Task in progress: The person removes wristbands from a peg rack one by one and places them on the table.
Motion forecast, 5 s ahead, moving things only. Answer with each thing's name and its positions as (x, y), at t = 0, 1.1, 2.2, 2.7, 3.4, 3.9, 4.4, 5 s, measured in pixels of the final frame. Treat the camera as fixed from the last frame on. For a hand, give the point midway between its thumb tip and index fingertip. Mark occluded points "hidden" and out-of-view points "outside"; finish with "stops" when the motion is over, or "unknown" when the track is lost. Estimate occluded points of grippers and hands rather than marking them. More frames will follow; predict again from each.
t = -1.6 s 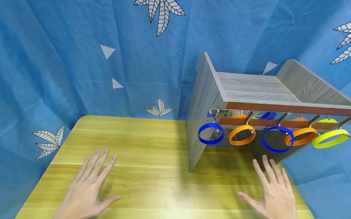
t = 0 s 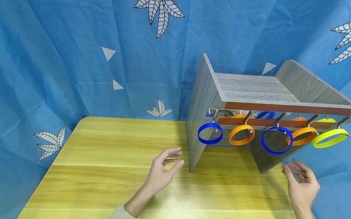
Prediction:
gray wooden peg rack: (257, 113) (257, 113) (257, 113) (255, 112) (245, 111) (235, 110) (225, 108) (212, 107)
left hand: (183, 155) (201, 147) (201, 148) (200, 148) (192, 147) (185, 146) (176, 146) (164, 145)
right hand: (288, 161) (285, 155) (286, 155) (286, 156) (277, 157) (271, 156) (263, 156) (251, 154)

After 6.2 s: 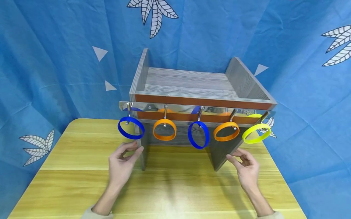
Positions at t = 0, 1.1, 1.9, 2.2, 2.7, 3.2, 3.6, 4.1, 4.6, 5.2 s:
gray wooden peg rack: (190, 106) (174, 104) (166, 103) stops
yellow wristband: (256, 133) (256, 133) (256, 133) (256, 133) (256, 133) (256, 133) (256, 133) (256, 133) (227, 135) (228, 138)
left hand: (142, 147) (126, 145) (119, 144) stops
right hand: (230, 152) (217, 150) (210, 149) (210, 149) (215, 150) (228, 145) (239, 133) (237, 128) (239, 126) (238, 130)

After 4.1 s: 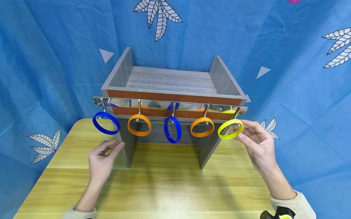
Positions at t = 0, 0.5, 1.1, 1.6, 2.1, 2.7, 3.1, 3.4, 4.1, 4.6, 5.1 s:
yellow wristband: (231, 129) (231, 129) (231, 131) (232, 132) (236, 136) (226, 152) (223, 163) (223, 171) (224, 181) (226, 183) (227, 184)
right hand: (239, 128) (241, 125) (240, 129) (243, 128) (248, 129) (236, 143) (232, 153) (229, 162) (228, 171) (229, 176) (230, 176)

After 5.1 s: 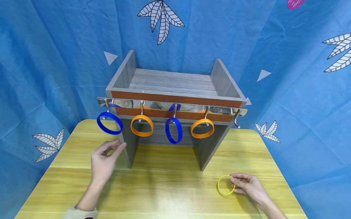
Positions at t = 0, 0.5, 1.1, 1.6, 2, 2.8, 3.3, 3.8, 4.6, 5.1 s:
right hand: (230, 177) (232, 177) (235, 175) (235, 163) (231, 155) (223, 142) (218, 135) (216, 131) (212, 130) (210, 129)

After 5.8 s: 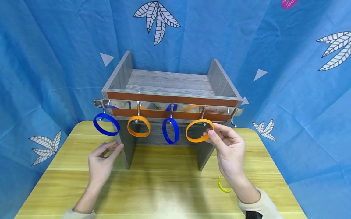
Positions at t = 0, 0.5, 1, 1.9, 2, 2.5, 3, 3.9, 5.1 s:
orange wristband: (200, 131) (203, 136) (207, 147) (214, 160) (213, 163) (212, 169) (208, 178) (202, 183) (204, 183)
right hand: (210, 128) (214, 134) (218, 143) (222, 157) (221, 159) (219, 166) (214, 172) (208, 176) (211, 176)

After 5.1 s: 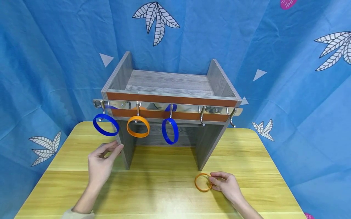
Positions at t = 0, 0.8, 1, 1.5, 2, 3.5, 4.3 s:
right hand: (211, 176) (216, 168) (214, 164) (211, 158) (202, 151) (177, 134) (177, 132)

